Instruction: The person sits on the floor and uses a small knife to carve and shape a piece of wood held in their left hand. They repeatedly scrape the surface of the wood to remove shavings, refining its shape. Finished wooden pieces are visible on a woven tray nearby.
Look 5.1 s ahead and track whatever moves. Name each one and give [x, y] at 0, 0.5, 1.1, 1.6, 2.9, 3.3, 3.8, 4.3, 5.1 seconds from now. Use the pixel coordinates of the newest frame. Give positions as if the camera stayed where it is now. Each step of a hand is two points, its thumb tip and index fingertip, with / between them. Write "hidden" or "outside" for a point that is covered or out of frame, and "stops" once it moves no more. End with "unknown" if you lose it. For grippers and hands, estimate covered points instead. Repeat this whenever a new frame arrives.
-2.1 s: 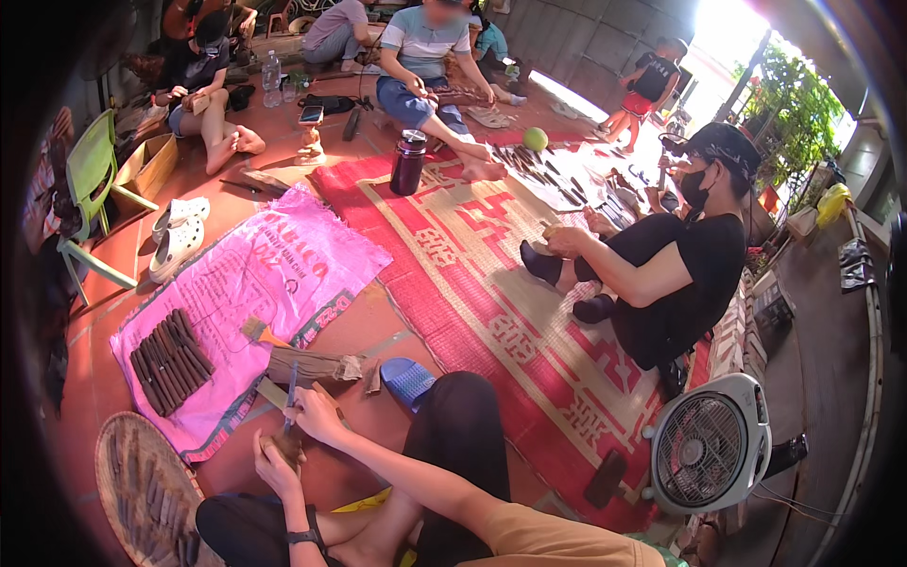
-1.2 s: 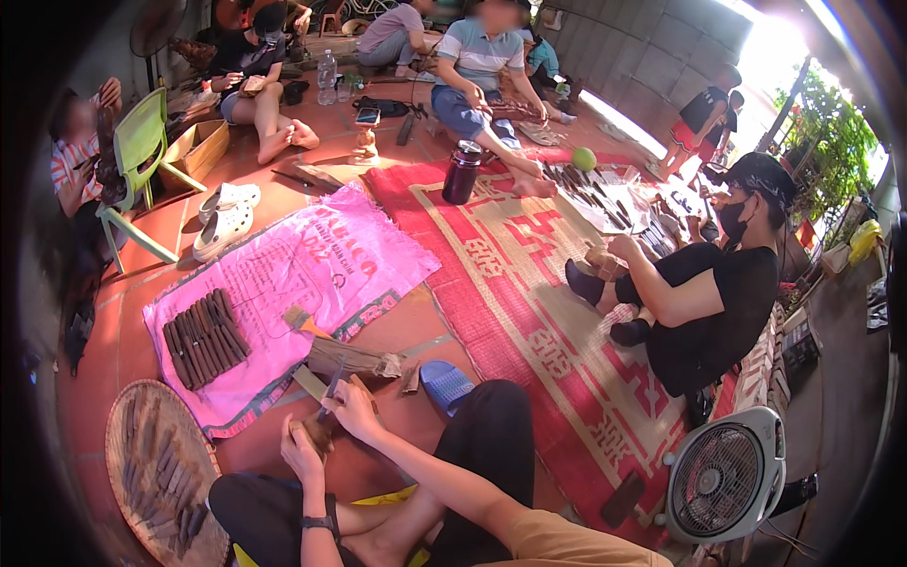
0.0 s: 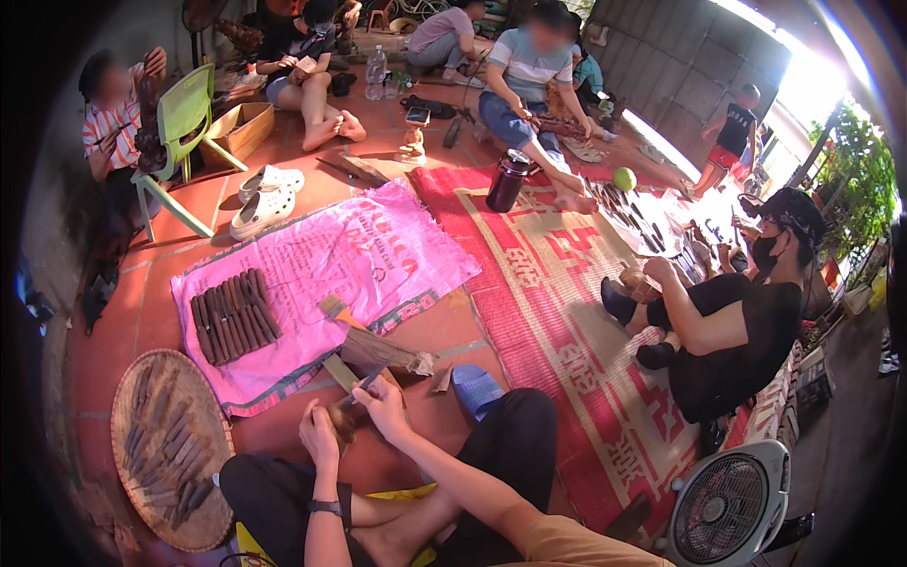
thin metal carving knife: [363, 386] [361, 384] [364, 385] [363, 387] [359, 377] [363, 364] [359, 379] stops

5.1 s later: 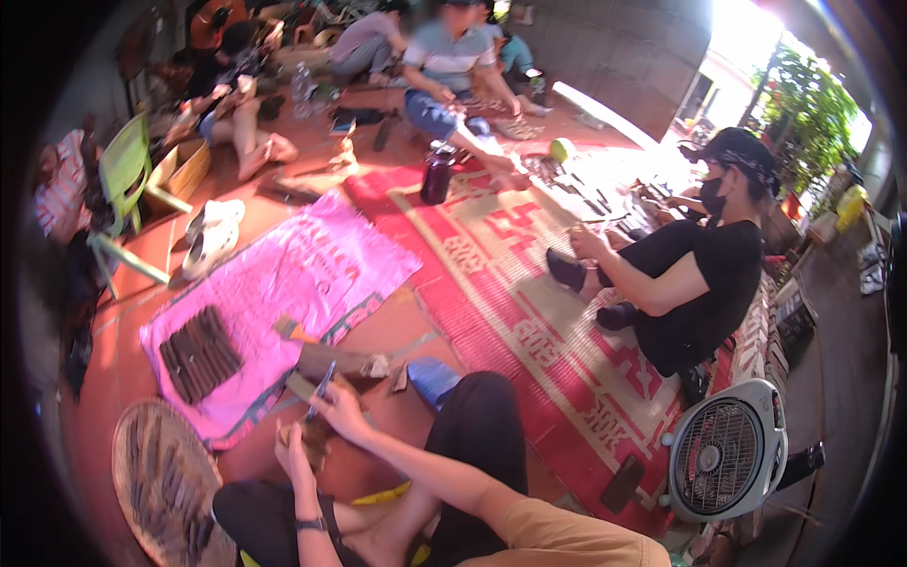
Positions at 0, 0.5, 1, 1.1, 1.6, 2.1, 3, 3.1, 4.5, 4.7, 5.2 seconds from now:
thin metal carving knife: [322, 387] [326, 389] [326, 387] [328, 389] [327, 388] [327, 389] [329, 388] [332, 389] [338, 407] [336, 411] [332, 412]
right hand: [314, 395]/[316, 393] [319, 401]/[323, 398] [317, 402]/[322, 399] [320, 402]/[325, 399] [318, 398]/[323, 398] [319, 399]/[323, 401] [320, 397]/[322, 394] [321, 395]/[324, 393] [322, 406]/[322, 409] [318, 418]/[316, 414] [319, 418]/[317, 415]

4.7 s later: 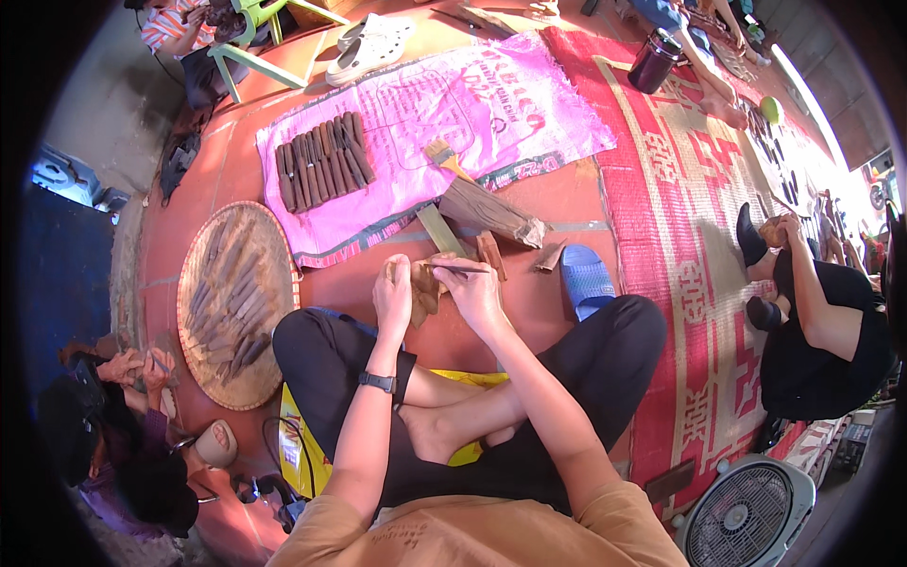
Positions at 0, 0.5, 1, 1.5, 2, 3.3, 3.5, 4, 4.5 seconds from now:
thin metal carving knife: [462, 268] [457, 267] [468, 268] [466, 265] [468, 267] [477, 254] [468, 241] [458, 244] [454, 245]
right hand: [438, 269]/[437, 264] [439, 269]/[437, 265] [443, 270]/[444, 269] [443, 268]/[443, 267] [443, 270]/[442, 267] [459, 253]/[455, 255] [451, 242]/[448, 245] [442, 246]/[440, 249] [440, 247]/[440, 253]

